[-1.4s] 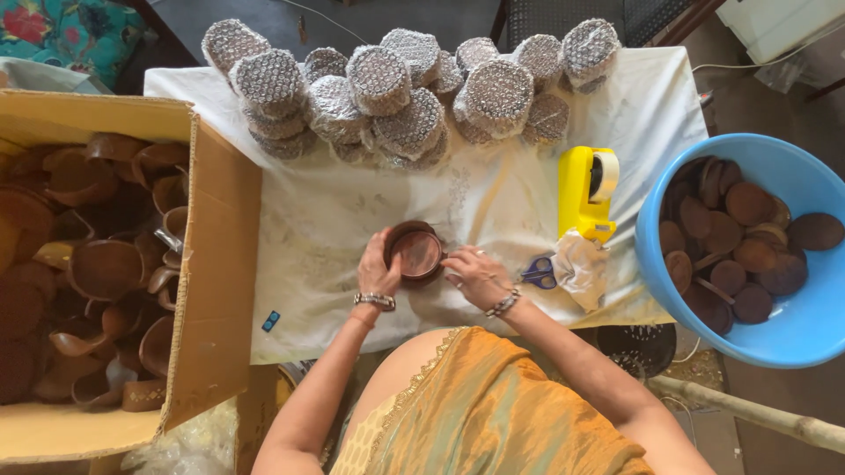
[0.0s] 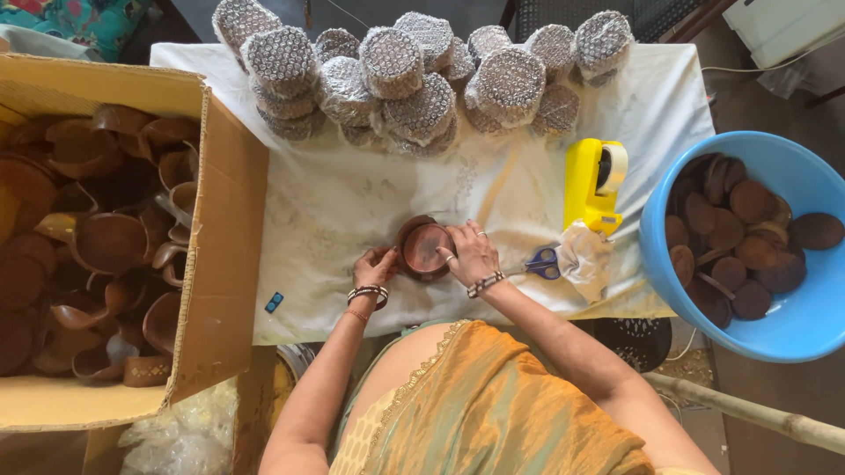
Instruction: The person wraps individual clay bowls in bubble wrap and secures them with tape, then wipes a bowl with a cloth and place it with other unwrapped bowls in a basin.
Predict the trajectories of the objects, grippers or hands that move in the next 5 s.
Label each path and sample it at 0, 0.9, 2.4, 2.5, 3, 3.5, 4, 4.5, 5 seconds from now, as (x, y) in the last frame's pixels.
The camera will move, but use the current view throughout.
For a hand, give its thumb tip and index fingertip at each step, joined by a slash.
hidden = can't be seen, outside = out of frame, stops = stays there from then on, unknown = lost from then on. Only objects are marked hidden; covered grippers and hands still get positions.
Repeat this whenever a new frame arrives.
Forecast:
reddish clay lid: (426, 248) (424, 248) (419, 246) (428, 250) (517, 229) (714, 224) (720, 229) stops
left hand: (394, 248)/(392, 251) (395, 249)/(393, 252) (403, 246)/(397, 234) (406, 242)/(403, 232) (433, 237)/(428, 213) (405, 246)/(388, 214) (393, 242)/(383, 221) (403, 246)/(381, 220) (400, 248)/(379, 225)
right hand: (441, 249)/(446, 229) (447, 243)/(451, 235) (432, 251)/(434, 241) (440, 246)/(438, 228) (528, 226)/(526, 219) (725, 229)/(751, 230) (762, 252)/(783, 256) (719, 210)/(751, 209) (744, 271)/(743, 258)

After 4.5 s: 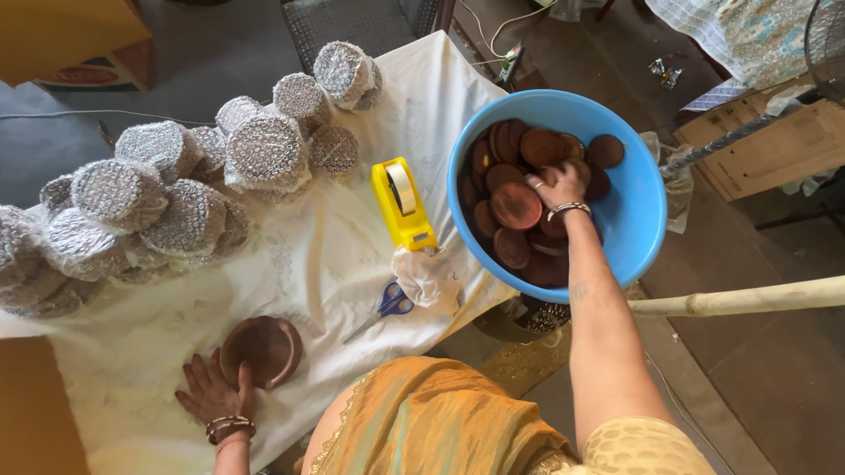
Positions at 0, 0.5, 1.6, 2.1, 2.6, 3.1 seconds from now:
brown clay lid: hidden hidden hidden hidden (531, 184) (408, 251)
left hand: (248, 364)/(214, 349) (248, 367)/(216, 354) (247, 367)/(215, 354) (244, 367)/(212, 354) (245, 364)/(214, 352) (241, 351)/(231, 348)
right hand: (531, 177)/(559, 161) (572, 225)/(569, 212) (483, 163)/(498, 122) (535, 189)/(519, 170) (551, 178)/(545, 170) (418, 237)/(412, 230)

